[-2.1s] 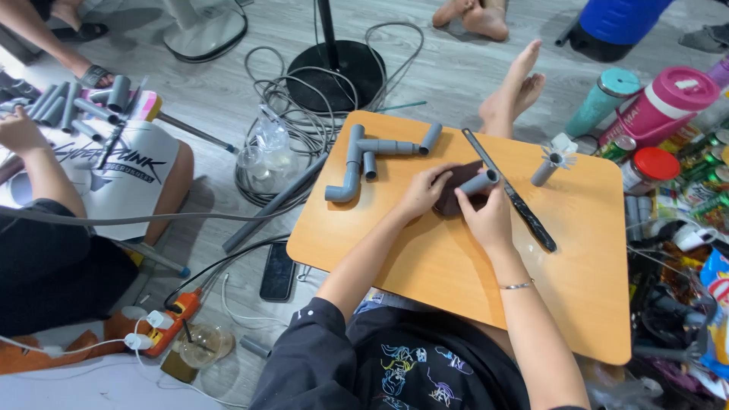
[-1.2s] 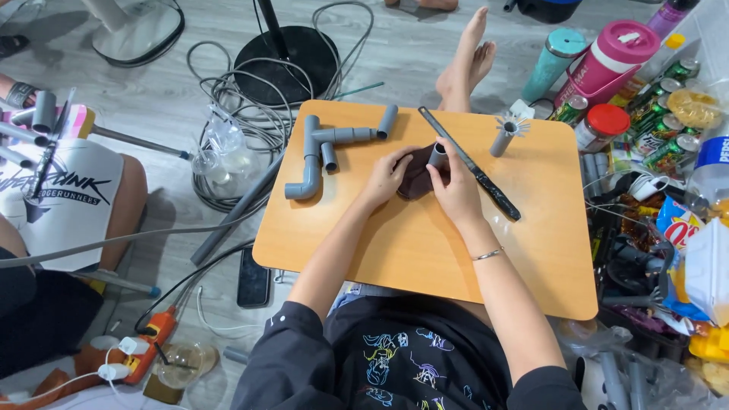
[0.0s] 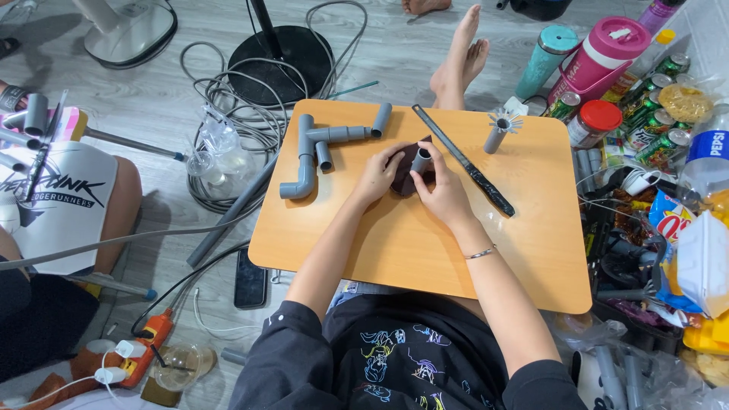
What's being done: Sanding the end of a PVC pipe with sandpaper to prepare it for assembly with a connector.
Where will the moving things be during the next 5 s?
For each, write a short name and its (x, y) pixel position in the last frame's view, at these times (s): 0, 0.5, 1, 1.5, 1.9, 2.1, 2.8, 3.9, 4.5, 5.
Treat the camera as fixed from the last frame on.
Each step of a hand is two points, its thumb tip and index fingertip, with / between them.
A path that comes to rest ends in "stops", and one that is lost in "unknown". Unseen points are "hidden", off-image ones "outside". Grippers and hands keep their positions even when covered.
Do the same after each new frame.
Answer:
short gray PVC pipe: (420, 161) (430, 155) (438, 150) (432, 158) (416, 158) (418, 160) (416, 175) (415, 175) (418, 175) (421, 172)
right hand: (413, 174)/(420, 142) (418, 167)/(449, 151) (454, 148)/(443, 134) (411, 169)/(436, 177) (406, 174)/(418, 163) (408, 172)/(420, 159) (407, 181)/(407, 165) (404, 185)/(408, 169) (406, 183)/(414, 170) (409, 177)/(421, 168)

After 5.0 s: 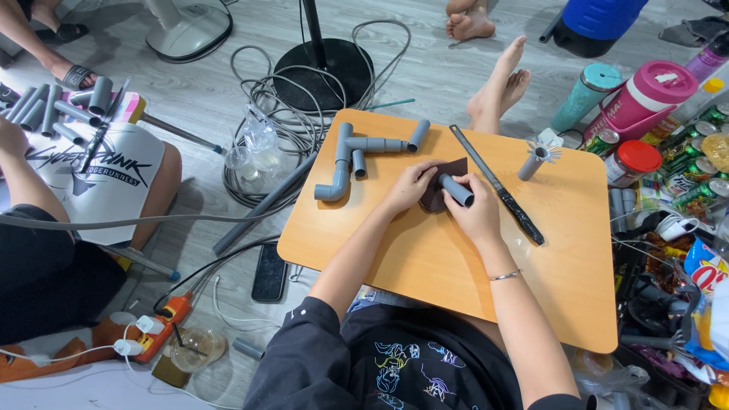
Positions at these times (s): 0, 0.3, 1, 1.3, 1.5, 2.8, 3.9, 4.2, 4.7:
short gray PVC pipe: (456, 189) (470, 185) (455, 191) (445, 194) (461, 185) (467, 186) (430, 205) (446, 193) (453, 190)
right hand: (443, 192)/(456, 185) (458, 185)/(471, 180) (441, 195)/(452, 186) (432, 197)/(443, 187) (449, 187)/(461, 179) (456, 186)/(467, 180) (419, 213)/(426, 196) (432, 196)/(439, 185) (440, 191)/(451, 183)

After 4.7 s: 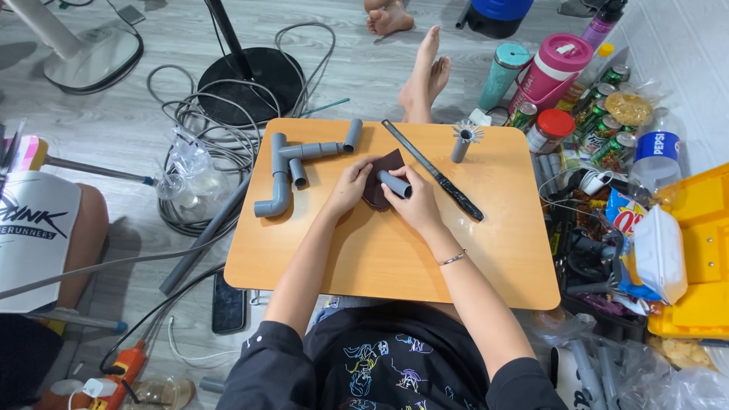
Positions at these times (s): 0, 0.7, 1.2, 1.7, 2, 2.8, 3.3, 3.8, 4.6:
short gray PVC pipe: (394, 183) (392, 184) (406, 173) (389, 188) (388, 193) (406, 169) (388, 179) (398, 181) (391, 179)
left hand: (369, 166)/(381, 158) (369, 167)/(380, 159) (371, 167)/(383, 159) (372, 167)/(384, 158) (374, 167)/(384, 158) (372, 160)/(378, 154) (375, 154)/(382, 145) (368, 156)/(375, 149) (368, 154)/(375, 141)
right hand: (382, 187)/(391, 177) (381, 187)/(392, 177) (394, 176)/(405, 169) (377, 197)/(379, 181) (376, 202)/(378, 185) (395, 171)/(404, 159) (374, 185)/(385, 172) (382, 184)/(394, 175) (381, 184)/(392, 172)

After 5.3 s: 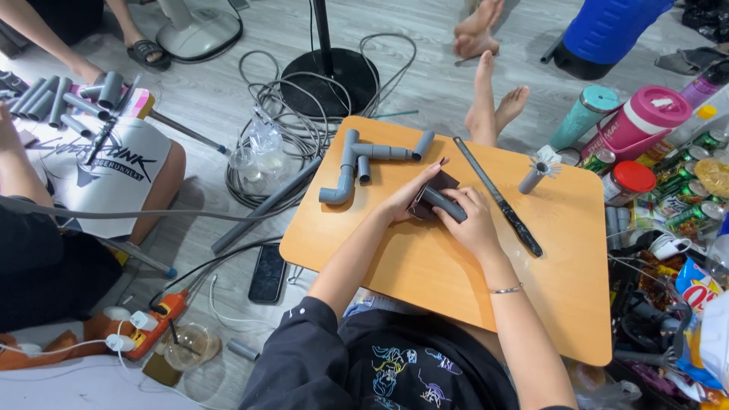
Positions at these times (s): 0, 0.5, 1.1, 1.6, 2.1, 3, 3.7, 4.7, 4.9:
short gray PVC pipe: (444, 204) (455, 198) (456, 202) (443, 205) (441, 208) (449, 204) (450, 203) (460, 173) (447, 181)
dark brown folded sandpaper: (433, 194) (431, 203) (429, 203) (431, 196) (431, 197) (428, 203) (428, 200) (421, 181) (421, 183)
left hand: (435, 162)/(440, 156) (443, 172)/(445, 167) (445, 178)/(447, 169) (439, 169)/(442, 162) (436, 170)/(438, 164) (438, 178)/(444, 167) (443, 174)/(445, 162) (419, 151)/(435, 147) (419, 151)/(434, 147)
right hand: (435, 208)/(440, 192) (445, 202)/(454, 187) (444, 201)/(455, 187) (434, 211)/(440, 193) (428, 214)/(436, 196) (439, 208)/(445, 193) (435, 208)/(444, 191) (468, 185)/(474, 172) (459, 189)/(470, 176)

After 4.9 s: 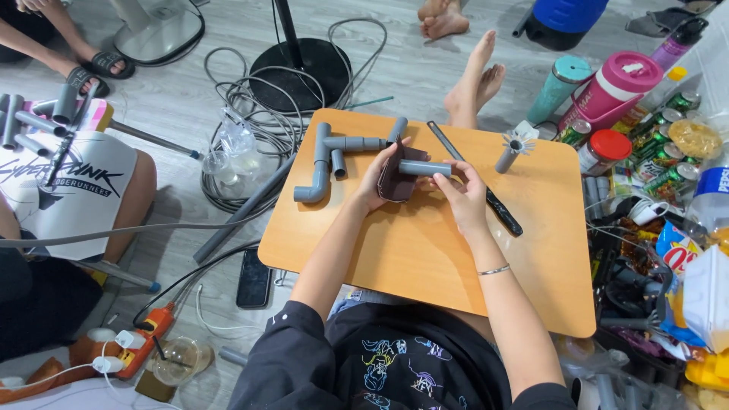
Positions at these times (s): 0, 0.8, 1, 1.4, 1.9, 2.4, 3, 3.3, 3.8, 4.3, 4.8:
short gray PVC pipe: (425, 169) (425, 169) (430, 161) (414, 177) (405, 200) (410, 181) (412, 181) (416, 179) (431, 168) (424, 175) (417, 177)
left hand: (393, 140)/(409, 135) (400, 150)/(415, 137) (402, 150)/(416, 139) (395, 145)/(410, 132) (386, 140)/(401, 131) (393, 143)/(405, 131) (399, 148)/(405, 130) (400, 148)/(406, 146) (407, 156)/(420, 147) (403, 146)/(411, 138) (400, 148)/(408, 139)
right hand: (437, 175)/(447, 161) (427, 183)/(436, 168) (433, 177)/(444, 163) (421, 194)/(426, 175) (415, 213)/(415, 192) (416, 195)/(420, 175) (419, 193)/(422, 175) (422, 192)/(426, 174) (431, 180)/(440, 163) (428, 184)/(435, 167) (422, 191)/(427, 172)

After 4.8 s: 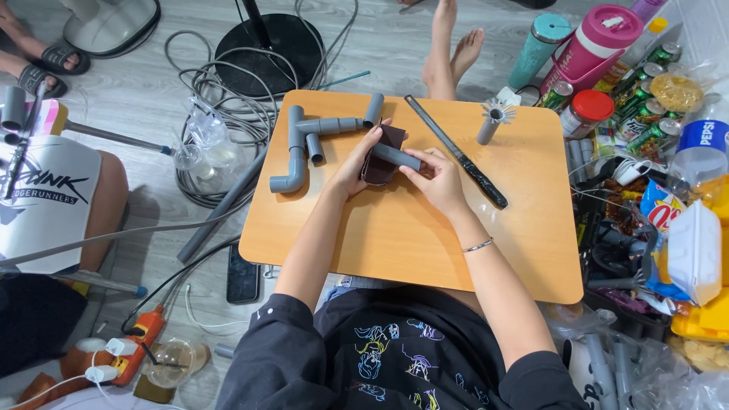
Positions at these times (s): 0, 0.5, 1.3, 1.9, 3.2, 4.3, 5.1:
short gray PVC pipe: (396, 157) (391, 174) (396, 165) (383, 177) (393, 165) (391, 153) (389, 149)
dark brown folded sandpaper: (382, 155) (373, 145) (387, 171) (393, 158) (393, 154) (395, 163) (394, 164)
left hand: (376, 128)/(385, 117) (366, 121)/(373, 112) (395, 140)/(399, 133) (397, 136)/(399, 130) (385, 155)/(397, 126) (392, 152)/(399, 124) (388, 148)/(392, 122)
right hand: (402, 171)/(407, 151) (397, 185)/(397, 166) (381, 174)/(391, 155) (374, 190)/(383, 169) (382, 173)/(388, 157) (437, 400)/(417, 393) (468, 239)/(460, 228)

